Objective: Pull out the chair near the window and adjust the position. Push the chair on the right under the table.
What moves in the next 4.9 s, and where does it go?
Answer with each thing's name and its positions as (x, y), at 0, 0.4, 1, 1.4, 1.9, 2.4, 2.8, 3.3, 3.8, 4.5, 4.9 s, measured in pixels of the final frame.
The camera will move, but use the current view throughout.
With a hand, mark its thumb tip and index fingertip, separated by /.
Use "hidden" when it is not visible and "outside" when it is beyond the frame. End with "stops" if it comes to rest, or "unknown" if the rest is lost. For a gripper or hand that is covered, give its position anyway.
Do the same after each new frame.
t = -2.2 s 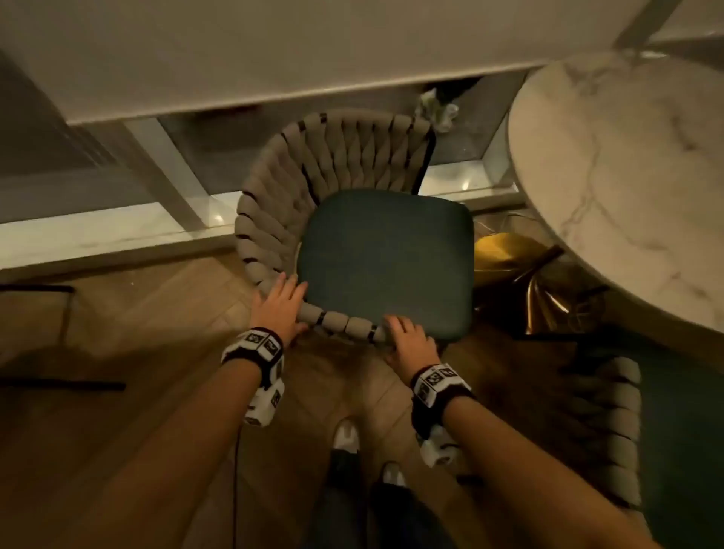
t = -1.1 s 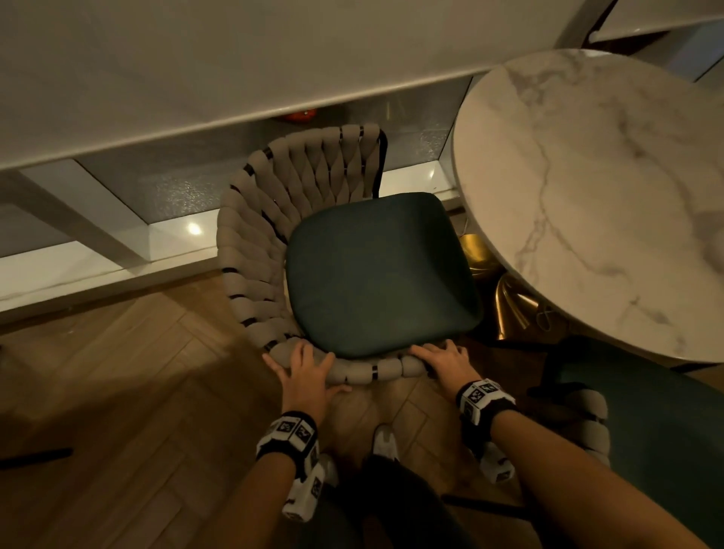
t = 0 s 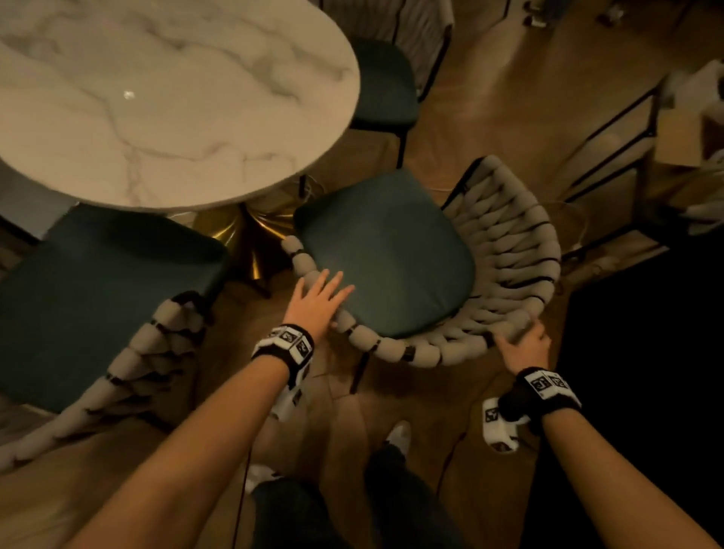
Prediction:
woven chair with green seat: (424, 266) (419, 268) (409, 264) (394, 250) (393, 258) (367, 246) stops
woven chair with green seat: (390, 62) (390, 62) (390, 62) (390, 62) (390, 62) (390, 62) (390, 62) (390, 62) (378, 21) (363, 33) (361, 33)
left hand: (336, 322)/(351, 283) (341, 326)/(346, 297) (402, 357)/(385, 335) (401, 344)/(386, 317) (465, 286)/(444, 281) (522, 231)/(512, 231) (543, 162)/(538, 162) (499, 103)/(488, 108) (456, 34)/(446, 37) (442, 33)/(434, 30) (432, 44)/(427, 38)
right hand: (495, 337)/(536, 324) (493, 335)/(531, 328) (524, 299)/(545, 283) (510, 273)/(531, 254) (521, 275)/(535, 252) (589, 268)/(579, 264) (575, 189)/(563, 189) (532, 80)/(522, 84) outside (444, 3)/(431, 6) (442, 15)/(431, 16)

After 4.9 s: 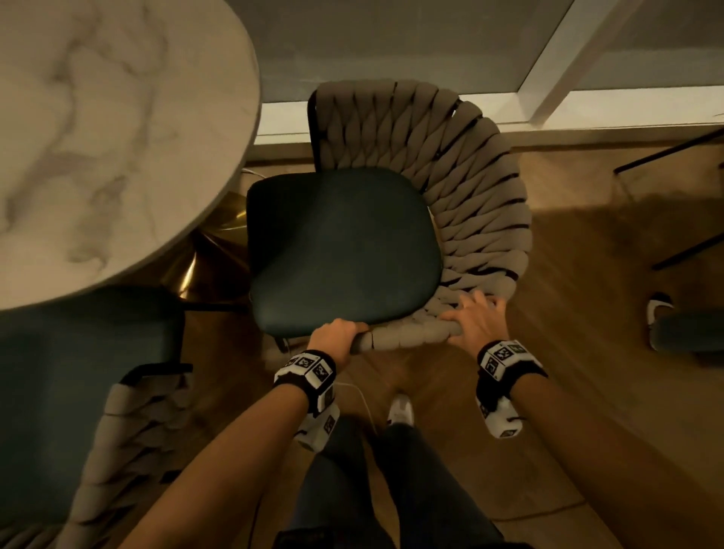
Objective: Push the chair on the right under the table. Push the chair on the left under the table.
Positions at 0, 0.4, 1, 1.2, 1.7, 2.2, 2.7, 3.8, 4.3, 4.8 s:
woven chair with green seat: (90, 413) (90, 413) (90, 413) (90, 413) (90, 413) (90, 413) (90, 413) (39, 425) (31, 389) (31, 389)
woven chair with green seat: (379, 226) (359, 197) (363, 194) (366, 188) (368, 167) (365, 173) (376, 184) (376, 184) (376, 184) hidden
left hand: (350, 346)/(370, 330) (289, 299)/(310, 286) (320, 302)/(327, 278) (332, 296)/(338, 274) (341, 264)/(346, 246) (336, 286)/(328, 253) (101, 495)/(33, 489) outside outside outside
right hand: (445, 334)/(439, 314) (383, 308)/(381, 289) (399, 301)/(400, 275) (413, 293)/(409, 268) (418, 261)/(412, 241) (419, 272)/(411, 238) (179, 392)/(128, 385) (138, 446)/(116, 429) outside outside

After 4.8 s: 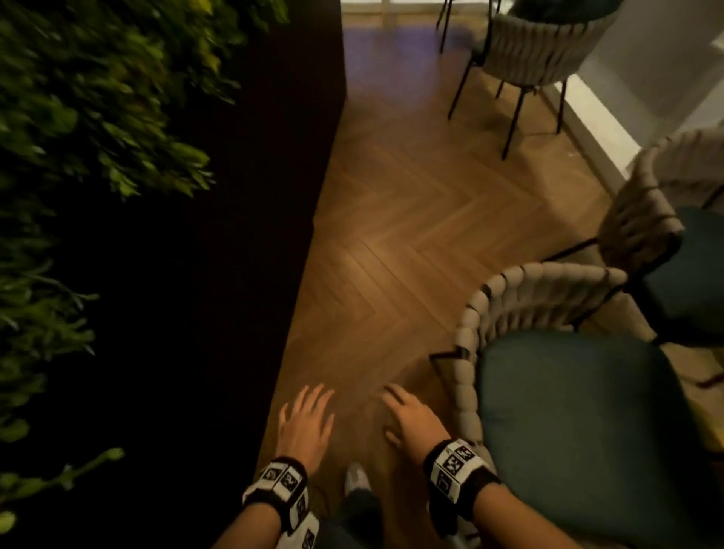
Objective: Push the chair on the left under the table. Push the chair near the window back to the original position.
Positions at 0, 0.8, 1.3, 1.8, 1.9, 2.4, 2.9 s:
woven chair with green seat: (677, 243) (677, 243) (677, 243) (677, 243) (677, 243) outside outside
left hand: (333, 411)/(333, 387) (369, 229)/(365, 228) (477, 150)/(476, 154) (618, 148)/(647, 143) (627, 158)/(661, 153) (650, 162)/(668, 171) (649, 158)/(665, 169)
right hand: (388, 427)/(375, 391) (408, 241)/(415, 239) (508, 180)/(518, 182) (642, 198)/(673, 190) (650, 207)/(681, 200) (667, 205)/(680, 211) (665, 200)/(675, 204)

